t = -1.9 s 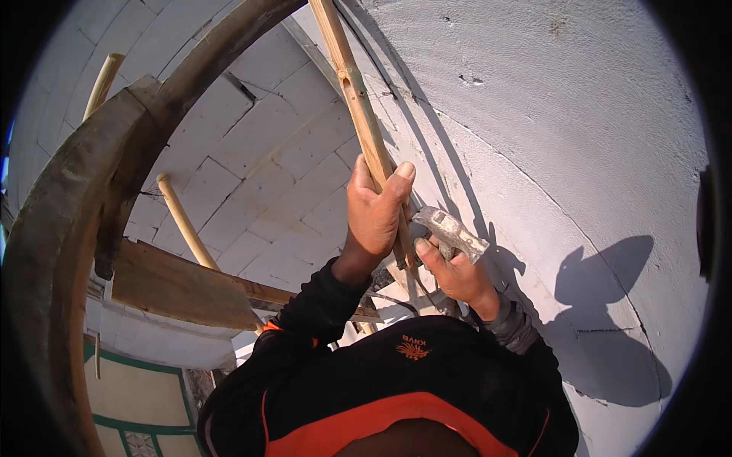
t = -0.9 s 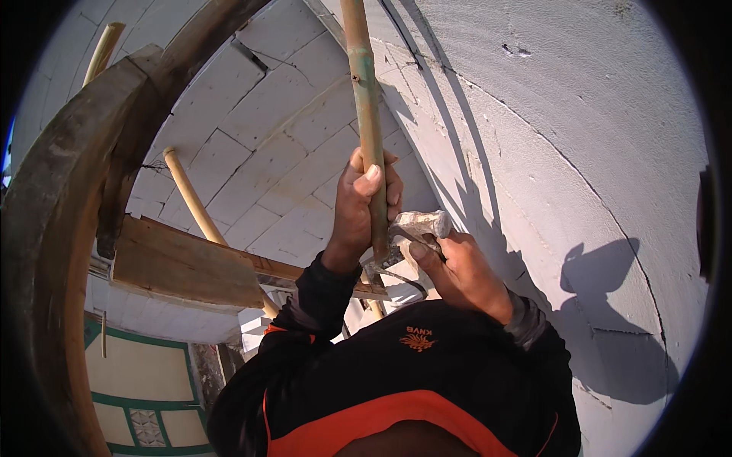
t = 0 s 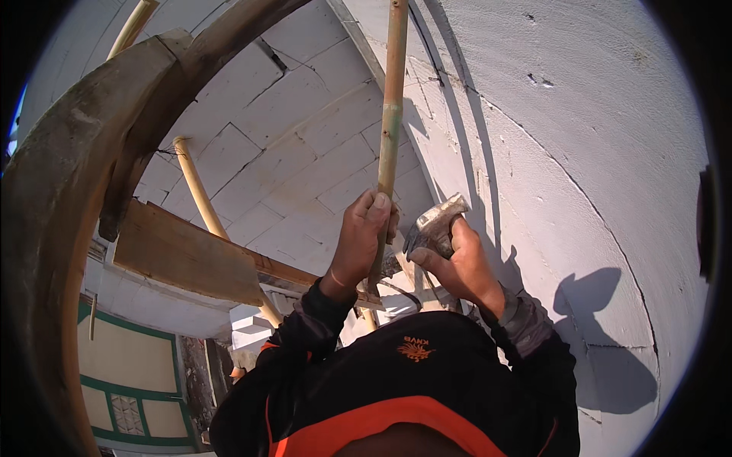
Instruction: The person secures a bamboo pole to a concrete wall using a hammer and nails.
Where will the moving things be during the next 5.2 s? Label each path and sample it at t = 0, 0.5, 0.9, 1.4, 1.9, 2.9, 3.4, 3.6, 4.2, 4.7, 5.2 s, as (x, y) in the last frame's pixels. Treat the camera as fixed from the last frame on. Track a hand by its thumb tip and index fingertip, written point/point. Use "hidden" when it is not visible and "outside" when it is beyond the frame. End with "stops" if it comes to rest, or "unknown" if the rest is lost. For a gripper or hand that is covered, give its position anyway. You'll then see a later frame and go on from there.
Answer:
split bamboo pole: (393, 97) (396, 93) (398, 62) (401, 56) (414, 39) (410, 5) (409, 25) (411, 28) (407, 4) (410, 12) (406, 5)
claw hammer: (437, 223) (441, 303) (405, 289) (419, 282) (453, 282) (458, 274) (465, 276) (466, 275) (467, 272) (460, 278) (462, 278)
left hand: (379, 193)/(393, 207) (363, 170)/(415, 204) (400, 187)/(410, 202) (424, 203)/(412, 204) (440, 192)/(435, 200) (420, 242)/(431, 254) (439, 262)/(430, 253) (433, 256)/(427, 245) (435, 254)/(418, 241) (422, 243)/(422, 249) (424, 231)/(432, 235)
right hand: (414, 252)/(427, 237) (420, 291)/(428, 273) (403, 284)/(410, 277) (415, 281)/(420, 272) (439, 280)/(444, 269) (439, 268)/(448, 262) (431, 272)/(437, 272) (428, 272)/(432, 272) (428, 269)/(437, 271) stops

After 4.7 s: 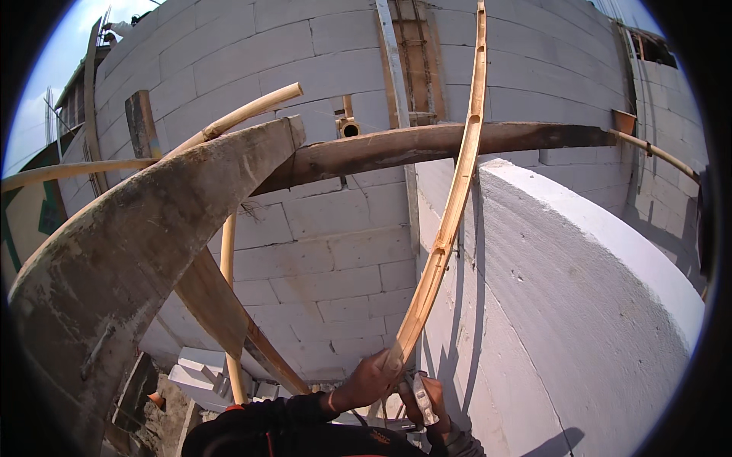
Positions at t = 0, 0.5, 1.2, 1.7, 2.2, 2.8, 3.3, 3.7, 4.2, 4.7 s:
split bamboo pole: (460, 194) (459, 190) (462, 193) (468, 201) (421, 265) (424, 249) (443, 212) (452, 212) (459, 217) (454, 202)
claw hammer: (421, 399) (423, 399) (437, 397) (433, 398) (432, 386) (405, 371) (374, 380) (384, 403) (394, 418) (402, 406)
left hand: (402, 364)/(399, 369) (408, 355)/(411, 361) (425, 326)/(436, 340) (429, 318)/(438, 338) (396, 312)/(394, 340) (387, 313)/(389, 341) (368, 339)/(370, 339) (369, 386)/(369, 372) (383, 400)/(380, 376) (379, 403)/(377, 388)
right hand: (401, 383)/(404, 389) (403, 386)/(407, 391) (408, 390)/(406, 392) (410, 389)/(418, 386) (403, 390)/(399, 390) (388, 380)/(381, 372) (358, 389)/(353, 374) (361, 408)/(364, 392) (376, 415)/(375, 412) (379, 413)/(378, 409)

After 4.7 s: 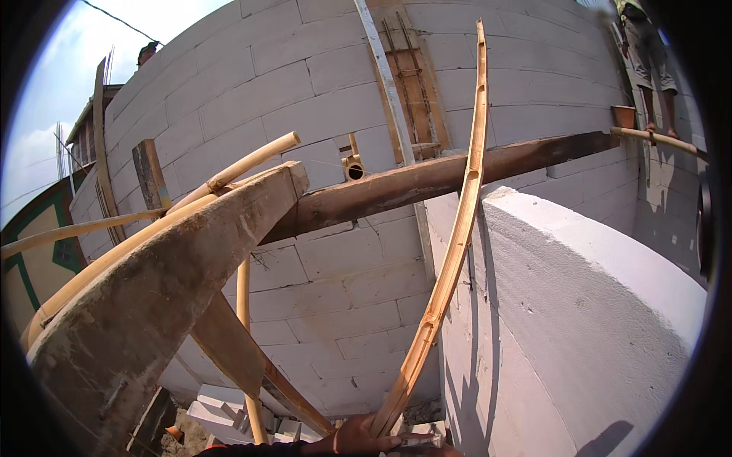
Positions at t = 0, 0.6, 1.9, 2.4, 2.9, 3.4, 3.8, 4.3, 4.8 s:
split bamboo pole: (461, 234) (437, 221) (422, 177) (441, 161) (434, 133) (428, 122) stops
claw hammer: (419, 441) (427, 435) (455, 392) (482, 400) (489, 392) (484, 395) stops
left hand: (396, 439)/(394, 425) (352, 435)/(346, 421) (445, 335)/(451, 347) (473, 249)/(489, 268) (469, 213)/(481, 231) (472, 195)/(460, 187) (471, 190)/(442, 172) stops
right hand: (395, 449)/(394, 445) (398, 435)/(397, 429) (432, 376)/(447, 361) (463, 377)/(480, 365) (468, 373)/(485, 361) (464, 374)/(478, 365) (463, 377)/(478, 368) stops

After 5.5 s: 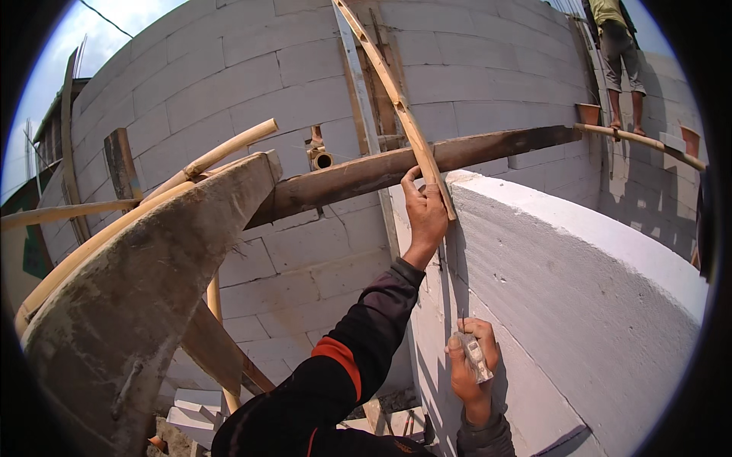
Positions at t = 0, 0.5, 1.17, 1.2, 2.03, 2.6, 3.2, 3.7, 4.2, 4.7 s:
split bamboo pole: (401, 109) (405, 110) (401, 111) (401, 111) (411, 123) (428, 157) (437, 182) (440, 210) (411, 141) (431, 164)
claw hammer: (475, 356) (463, 284) (439, 276) (439, 276) (449, 273) (456, 271) (463, 272) (465, 273) (465, 288) (477, 315)
metal nail: hidden (421, 180) (416, 180) (416, 181) (423, 190) (446, 230) (412, 216) (424, 213) (436, 211) (450, 209)
left hand: (430, 175)/(425, 165) (432, 177)/(432, 176) (432, 176)/(430, 174) (431, 175)/(429, 174) (431, 196)/(433, 186) (442, 235)/(448, 239) (412, 225)/(415, 219) (417, 185)/(419, 173) (461, 199)/(456, 188) (455, 216)/(458, 206)
right hand: (454, 338)/(463, 331) (441, 265)/(452, 258) (416, 258)/(428, 247) (414, 258)/(427, 247) (426, 253)/(437, 242) (430, 253)/(443, 239) (440, 250)/(455, 239) (450, 250)/(459, 233) (463, 266)/(474, 248) (475, 289)/(485, 272)

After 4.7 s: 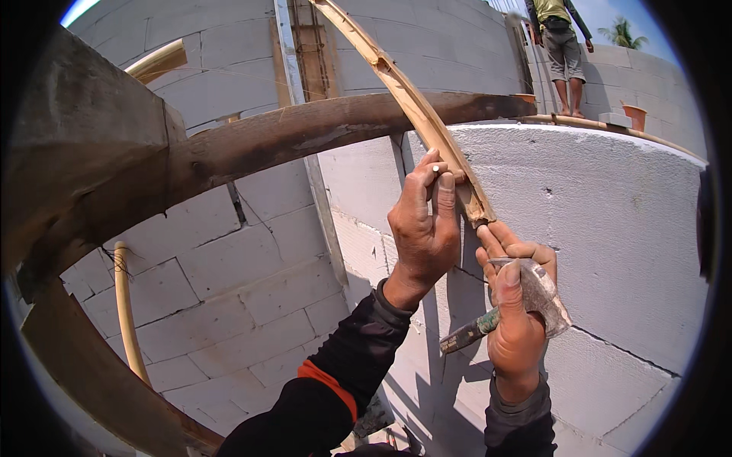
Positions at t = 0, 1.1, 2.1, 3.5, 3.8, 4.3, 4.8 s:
split bamboo pole: (412, 101) (367, 96) (466, 161) hidden outside (593, 452) (552, 375)
claw hammer: (520, 306) (506, 303) (482, 315) hidden hidden hidden hidden
metal nail: (436, 169) (404, 160) hidden hidden hidden outside hidden
left hand: (445, 179)/(447, 165) (413, 165)/(416, 162) (427, 383)/(434, 378) (519, 360)/(530, 344) (548, 399)/(550, 399) (585, 448)/(604, 449) unknown
right hand: (513, 269)/(511, 245) (491, 269)/(490, 251) (434, 308)/(460, 286) unknown

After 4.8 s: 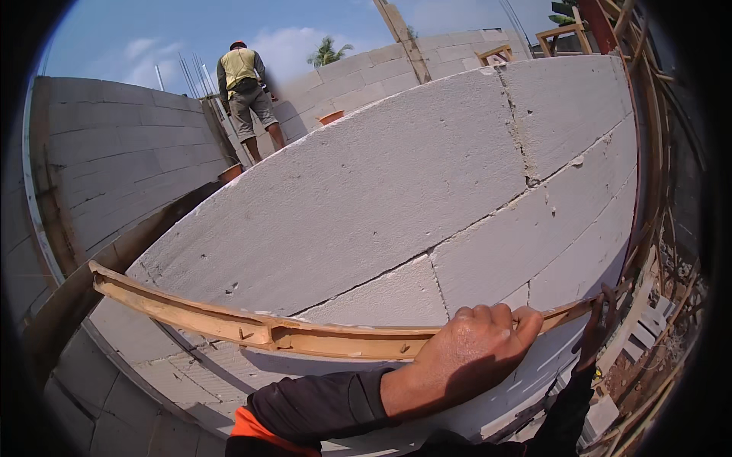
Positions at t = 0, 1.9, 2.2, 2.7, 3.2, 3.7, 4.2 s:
split bamboo pole: (366, 342) (136, 300) (119, 307) (139, 306) (130, 284) (129, 271) (123, 263)
claw hammer: (604, 311) (384, 390) (308, 390) (288, 385) (289, 387) (287, 373) (292, 363)
metal nail: (517, 321) (229, 322) (207, 320) (177, 308) (149, 296) (126, 283) (123, 281)
left hand: (503, 326)/(502, 315) (183, 293)/(173, 298) (209, 322)/(204, 327) (132, 264)/(128, 271) (103, 239)/(107, 247) (129, 278)/(126, 272) (130, 278)/(127, 270)
right hand: (601, 299)/(604, 288) (380, 391)/(377, 376) (290, 385)/(294, 377) (267, 380)/(259, 356) (276, 373)/(252, 347) (275, 365)/(254, 333) (275, 344)/(259, 325)

